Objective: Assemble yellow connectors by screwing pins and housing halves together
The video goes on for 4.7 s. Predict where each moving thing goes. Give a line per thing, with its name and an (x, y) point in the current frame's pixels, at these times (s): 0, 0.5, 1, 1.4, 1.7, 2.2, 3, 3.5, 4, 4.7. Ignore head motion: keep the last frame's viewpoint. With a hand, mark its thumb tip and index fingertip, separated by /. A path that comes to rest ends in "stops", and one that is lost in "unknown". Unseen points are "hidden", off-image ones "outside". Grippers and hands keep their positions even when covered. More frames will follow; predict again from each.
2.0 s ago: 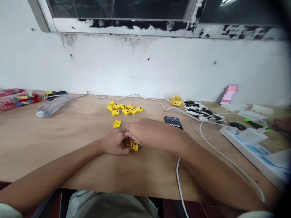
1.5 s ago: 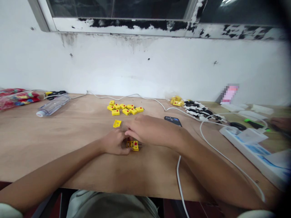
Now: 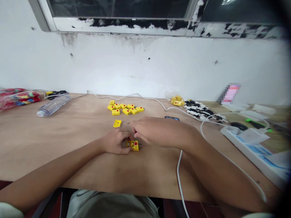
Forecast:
small red and purple screwdriver: (135, 133) (136, 132) (136, 134) (137, 134) (136, 136) (136, 138) (136, 133) (136, 135) (136, 137) (143, 121)
left hand: (130, 148)/(133, 142) (129, 148)/(133, 142) (130, 148)/(132, 143) (130, 148)/(133, 142) (130, 148)/(133, 141) (130, 148)/(133, 141) (130, 148)/(133, 142) (130, 149)/(133, 141) (130, 149)/(133, 142) (128, 139)/(130, 133)
right hand: (137, 134)/(141, 139) (137, 133)/(139, 136) (141, 134)/(140, 136) (139, 135)/(135, 132) (135, 132)/(141, 135) (132, 132)/(137, 134) (141, 136)/(136, 129) (135, 131)/(142, 135) (135, 135)/(143, 138) (140, 123)/(150, 130)

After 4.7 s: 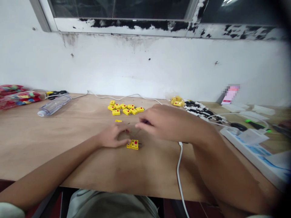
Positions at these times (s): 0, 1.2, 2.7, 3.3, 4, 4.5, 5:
yellow connector body with pins: (133, 145) (132, 145) (133, 145) (134, 146) (134, 146) (127, 134) (126, 134)
yellow connector cover: (118, 122) (130, 131) (134, 143) (134, 143) (134, 143) (126, 131) (127, 132)
small red and purple screwdriver: (143, 122) (149, 125) (149, 125) (149, 125) (149, 125) (149, 126) (142, 130)
left hand: (128, 140)/(130, 134) (130, 131)/(132, 123) (131, 149)/(132, 141) (131, 148)/(133, 141) (131, 149)/(134, 142) (125, 136)/(126, 130) (120, 136)/(121, 132)
right hand: (140, 124)/(150, 130) (136, 136)/(129, 129) (137, 150)/(136, 143) (137, 151)/(137, 144) (137, 153)/(137, 144) (149, 129)/(147, 126) (144, 133)/(140, 131)

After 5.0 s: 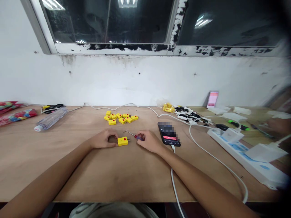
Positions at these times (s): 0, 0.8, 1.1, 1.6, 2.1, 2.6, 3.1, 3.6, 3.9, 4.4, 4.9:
small red and purple screwdriver: (136, 137) (137, 136) (139, 132) (139, 129) (139, 131) (138, 132) (137, 134) (136, 134) (135, 136) (135, 135) (138, 133)
left hand: (117, 145)/(118, 141) (118, 146)/(119, 141) (118, 146)/(119, 141) (119, 147)/(119, 144) (120, 139)/(120, 138) (124, 138)/(125, 140) (124, 140)/(125, 140) (123, 139)/(125, 139) (124, 139)/(124, 140) (124, 140)/(126, 140) (123, 145)/(128, 133)
right hand: (140, 141)/(136, 139) (141, 138)/(138, 136) (142, 132)/(140, 131) (143, 128)/(141, 127) (144, 129)/(142, 129) (143, 131)/(141, 129) (143, 133)/(140, 131) (139, 134)/(138, 132) (138, 138)/(136, 134) (139, 136)/(136, 131) (142, 133)/(140, 126)

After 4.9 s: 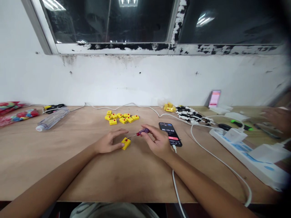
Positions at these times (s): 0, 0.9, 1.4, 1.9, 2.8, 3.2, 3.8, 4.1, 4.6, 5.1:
small red and purple screwdriver: (139, 133) (138, 136) (139, 135) (138, 136) (129, 128) (128, 128) (129, 130) (128, 132) (129, 131) (126, 133)
left hand: (124, 145)/(129, 133) (125, 154)/(130, 137) (125, 154)/(131, 138) (125, 154)/(131, 140) stops
right hand: (143, 133)/(141, 126) (142, 134)/(139, 127) (143, 134)/(139, 127) (141, 134)/(138, 127) (127, 128)/(126, 128) (132, 126)/(128, 130) (127, 126)/(133, 132) (124, 129)/(129, 133) (133, 133)/(130, 135) (129, 133)/(127, 134)

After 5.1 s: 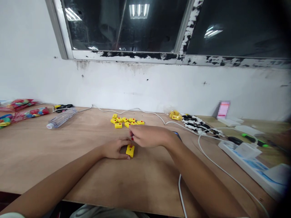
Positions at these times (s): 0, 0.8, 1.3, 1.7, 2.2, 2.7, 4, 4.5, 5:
yellow connector body with pins: (130, 153) (130, 152) (130, 152) (130, 152) (130, 152) (119, 137) (113, 128) (113, 130) (122, 138)
yellow connector cover: (130, 150) (130, 149) (130, 149) (130, 149) (130, 149) (119, 134) (113, 127) (113, 128) (122, 137)
small red and purple screwdriver: (132, 137) (133, 137) (133, 140) (131, 142) (131, 141) (142, 125) (143, 130) (142, 131) (146, 129)
left hand: (130, 160)/(136, 147) (131, 160)/(136, 146) (130, 159)/(136, 146) (131, 160)/(136, 146) (131, 160)/(135, 146) (123, 142)/(120, 132) (117, 128)/(116, 127) (117, 130)/(117, 128) (128, 143)/(130, 137)
right hand: (135, 138)/(133, 139) (136, 137)/(135, 138) (132, 137)/(139, 139) (135, 140)/(133, 142) (128, 138)/(134, 140) (141, 125)/(147, 130) (142, 132)/(144, 130) (143, 133)/(142, 129) (147, 130)/(142, 128)

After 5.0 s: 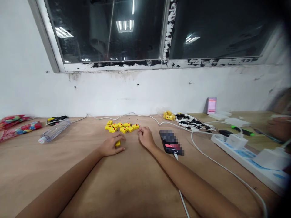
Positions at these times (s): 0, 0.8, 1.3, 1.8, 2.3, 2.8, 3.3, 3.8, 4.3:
yellow connector body with pins: (118, 144) (121, 146) (122, 149) (126, 154) (125, 150) (124, 149) (124, 151) stops
yellow connector cover: (118, 143) (121, 143) (122, 147) (126, 152) (125, 147) (125, 147) (124, 149) stops
small red and purple screwdriver: (141, 132) (143, 129) (144, 132) (138, 132) (125, 137) (126, 138) (126, 138) (123, 143) (118, 139)
left hand: (124, 149)/(125, 142) (119, 150)/(125, 140) (119, 154)/(126, 144) (123, 158)/(130, 150) (124, 153)/(126, 147) (123, 153)/(127, 146) (121, 154)/(125, 150) (123, 157)/(129, 148) (124, 145)/(126, 146)
right hand: (142, 133)/(137, 132) (140, 131)/(138, 129) (140, 131)/(139, 130) (135, 120)/(135, 125) (120, 116)/(126, 127) (120, 119)/(127, 129) (124, 116)/(129, 126) (115, 122)/(123, 131) (113, 126)/(113, 132)

